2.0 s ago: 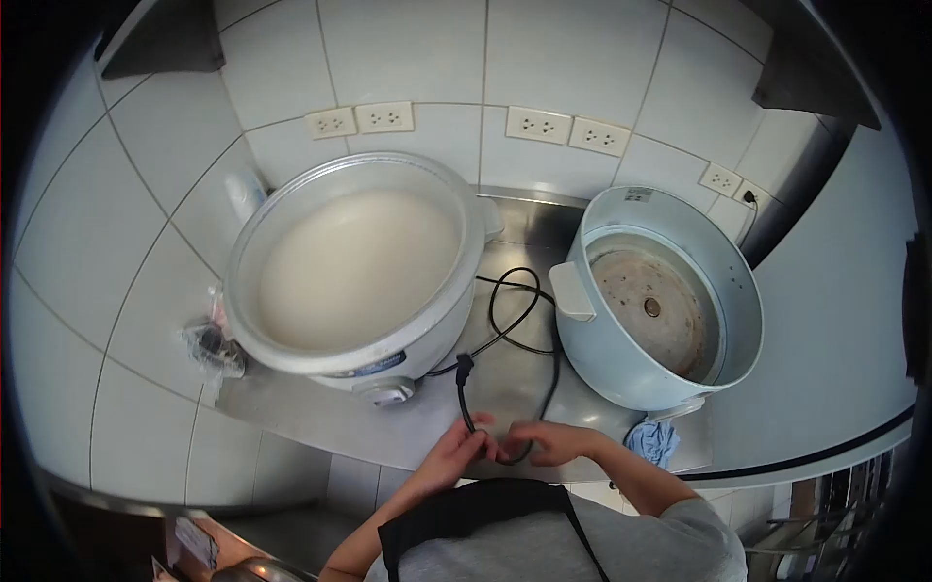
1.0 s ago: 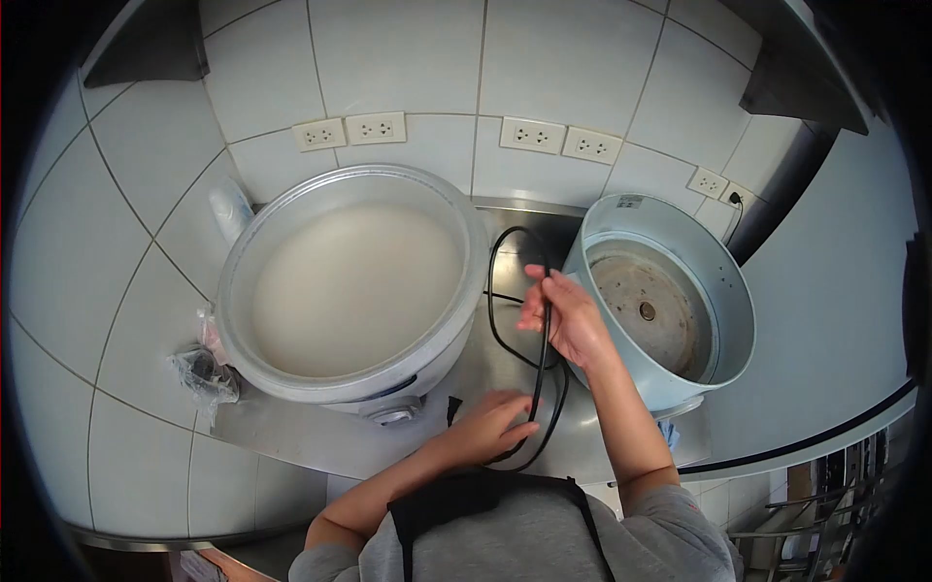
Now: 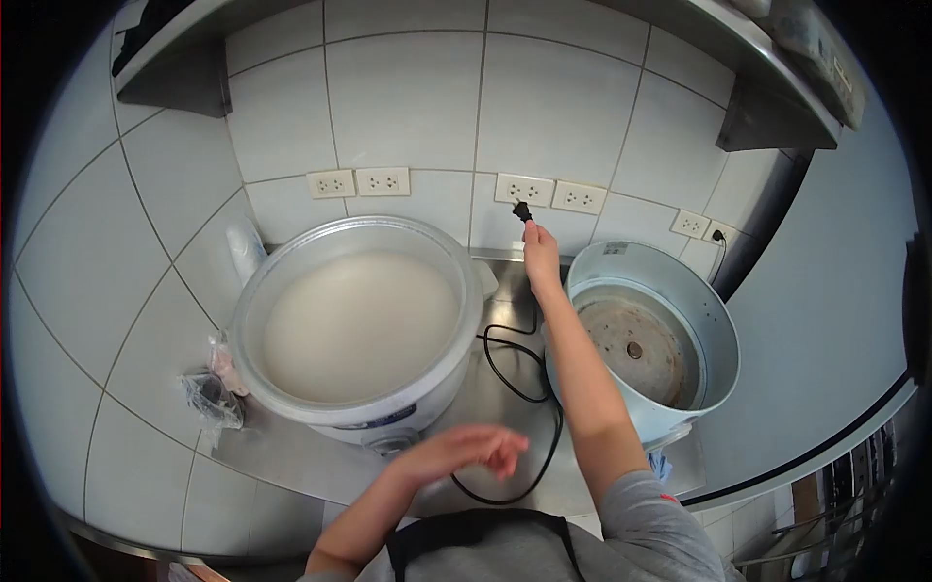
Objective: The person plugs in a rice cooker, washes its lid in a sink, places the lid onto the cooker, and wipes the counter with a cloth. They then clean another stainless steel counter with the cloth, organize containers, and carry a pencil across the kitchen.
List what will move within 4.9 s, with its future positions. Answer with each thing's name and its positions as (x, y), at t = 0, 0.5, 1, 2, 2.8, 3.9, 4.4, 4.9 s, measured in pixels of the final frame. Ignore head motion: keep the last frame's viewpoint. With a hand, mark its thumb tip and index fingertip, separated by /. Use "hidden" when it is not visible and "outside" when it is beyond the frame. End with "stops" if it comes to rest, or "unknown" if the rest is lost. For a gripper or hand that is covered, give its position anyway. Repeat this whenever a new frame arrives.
black power cord of the white cooker: (530, 306) (508, 319) (510, 316) (529, 349) (529, 349) (529, 349) hidden hidden
steel rice cooker lid: hidden hidden hidden outside outside outside (781, 561) (819, 517)
left hand: (499, 440)/(526, 445) (347, 482)/(365, 486) (378, 468)/(375, 459) (351, 499)/(316, 488) outside outside (735, 555)/(735, 545) (809, 489)/(792, 494)
right hand: (528, 222)/(523, 242) (518, 200)/(519, 214) (510, 194)/(515, 206) (528, 487)/(517, 481) outside outside (797, 564)/(789, 572) (836, 526)/(831, 537)

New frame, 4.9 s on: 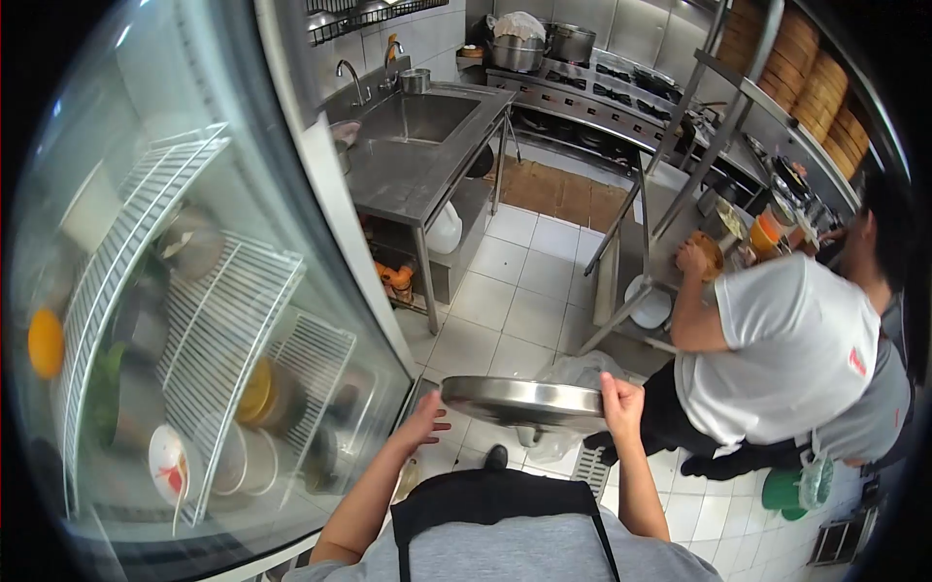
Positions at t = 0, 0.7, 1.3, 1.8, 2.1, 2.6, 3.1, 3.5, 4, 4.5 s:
steel rice cooker lid: (524, 403) (548, 151) (503, 113) (483, 102) (464, 100) (434, 100) (432, 87) (427, 98) (422, 104) (418, 102)
left hand: (437, 393)/(437, 399) (490, 183)/(484, 172) (445, 87)/(420, 94) (419, 70)/(400, 70) (412, 68)/(401, 76) (418, 92)/(399, 91) (454, 92)/(447, 96) (407, 76)/(404, 84) (396, 82)/(385, 89) (417, 79)/(404, 85)
right hand: (604, 375)/(611, 400) (639, 143)/(634, 146) (558, 98)/(550, 104) (527, 81)/(522, 88) (500, 75)/(497, 81) (465, 77)/(458, 84) (455, 71)/(449, 81) (437, 74)/(438, 83) (426, 74)/(431, 82) (431, 70)/(432, 77)

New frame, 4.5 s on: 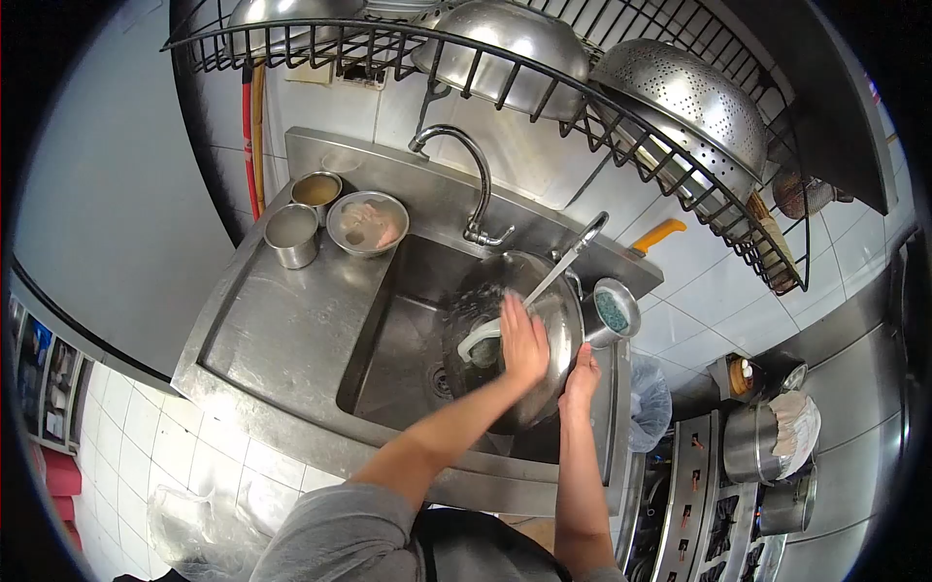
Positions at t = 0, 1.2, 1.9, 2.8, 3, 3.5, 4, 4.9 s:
steel rice cooker lid: (510, 342) (502, 353) (499, 368) (490, 350) (501, 347) (496, 357) (492, 360) (486, 350)
left hand: (539, 321)/(515, 299) (543, 296)/(523, 273) (553, 354)/(538, 332) (536, 318)/(517, 312) (510, 293)/(492, 291) (550, 326)/(530, 313) (506, 296)/(480, 282) (409, 289)/(420, 317)
right hand: (588, 343)/(570, 352) (584, 363)/(568, 369) (559, 358)/(545, 370) (550, 333)/(547, 342) (580, 350)/(567, 367) (556, 330)/(557, 349) (574, 366)/(561, 379) (572, 381)/(568, 402)

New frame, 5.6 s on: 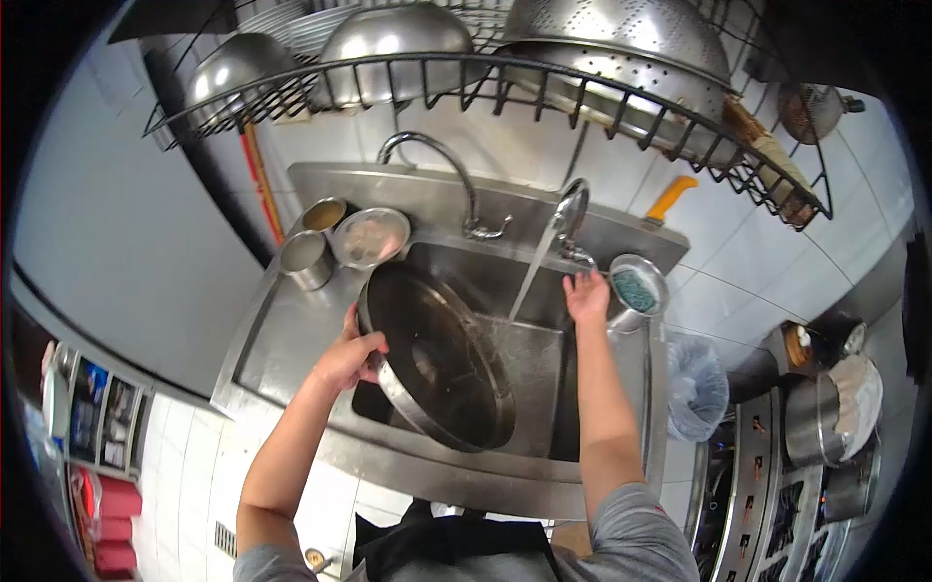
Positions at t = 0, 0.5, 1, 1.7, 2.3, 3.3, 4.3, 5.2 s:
steel rice cooker lid: (435, 356) (440, 360) (530, 336) (204, 478) (171, 561) (82, 365) (65, 212) (91, 220)
chrome faucet lever: (584, 260) (565, 279) hidden hidden hidden hidden hidden hidden
left hand: (381, 346)/(354, 307) (366, 348)/(364, 337) (311, 409)/(336, 384) (122, 561)/(117, 543) (146, 570)/(161, 578) (66, 396)/(58, 391) (71, 316)/(71, 312) (94, 264)/(95, 264)
right hand: (594, 270)/(587, 265) (554, 425)/(529, 373) (632, 346)/(621, 336) (120, 457)/(152, 434) (146, 495)/(145, 493) (72, 357)/(69, 363) (62, 200)/(67, 195) (82, 209)/(84, 205)

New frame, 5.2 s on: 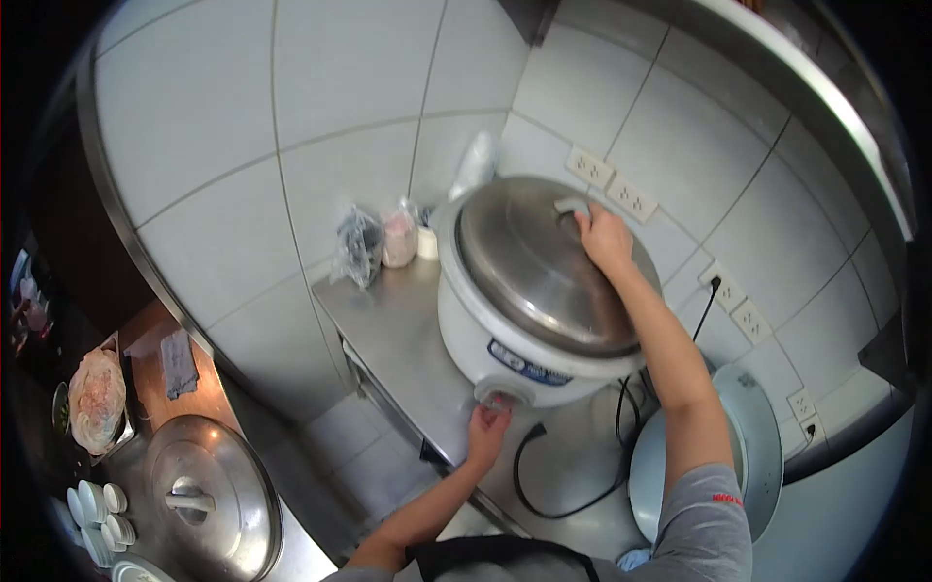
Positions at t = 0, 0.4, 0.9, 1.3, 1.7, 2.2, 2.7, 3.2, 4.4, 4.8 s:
black power cord of the blue cooker: (553, 515) (553, 515) (551, 512) (625, 462) (615, 459) (644, 473) (594, 470) (579, 469) stops
blue cleaning cloth: (633, 559) (633, 559) (630, 561) (603, 463) (635, 383) (556, 503) (620, 562) (388, 319) outside (451, 530)
left hand: (506, 411)/(497, 403) (495, 403)/(494, 401) (546, 523)/(553, 509) (613, 477)/(610, 473) (594, 456)/(600, 443) (631, 471)/(639, 464) (580, 490)/(590, 473) (377, 479)/(382, 468) outside outside
right hand: (579, 215)/(590, 211) (601, 391)/(608, 375) (618, 565)/(638, 554) (587, 460)/(612, 449) (621, 361)/(640, 362) (548, 517)/(546, 492) (601, 569)/(630, 552) (348, 330)/(378, 303) outside (454, 546)/(450, 523)

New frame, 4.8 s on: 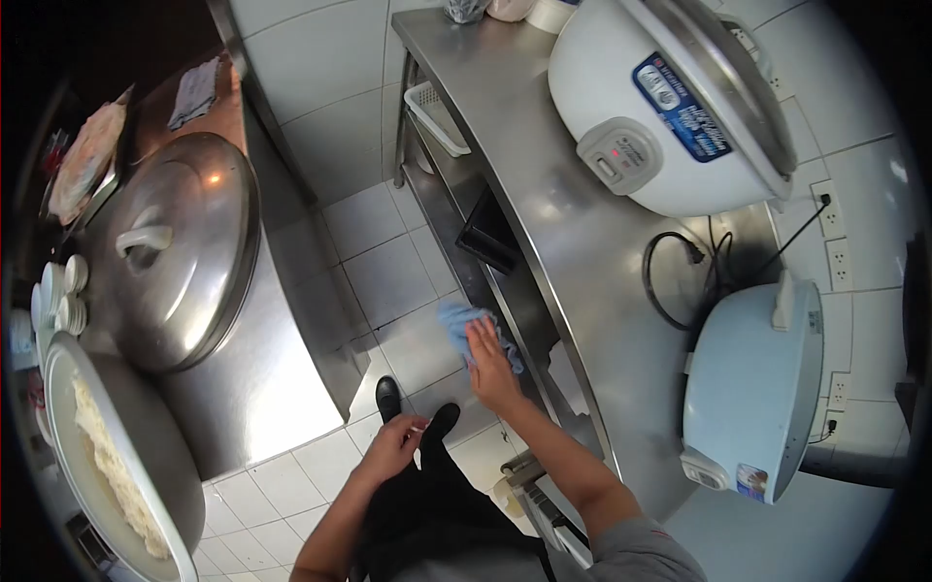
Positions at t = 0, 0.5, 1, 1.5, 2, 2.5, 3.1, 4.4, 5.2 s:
blue cleaning cloth: (478, 335) (488, 317) (506, 333) (448, 403) (387, 473) (333, 530) (89, 487) (87, 479) (87, 479)
black rectangular container: (491, 233) (491, 233) (482, 226) (454, 348) outside outside hidden outside hidden
left hand: (418, 434)/(424, 424) (428, 318)/(431, 319) (438, 239)/(463, 231) (376, 388)/(406, 371) outside outside unknown
right hand: (475, 358)/(482, 322) (480, 329)/(481, 306) (510, 336)/(513, 321) (521, 309)/(501, 305) (432, 483)/(433, 479) (313, 563)/(313, 554) (88, 518)/(76, 503) (76, 494)/(69, 490) unknown

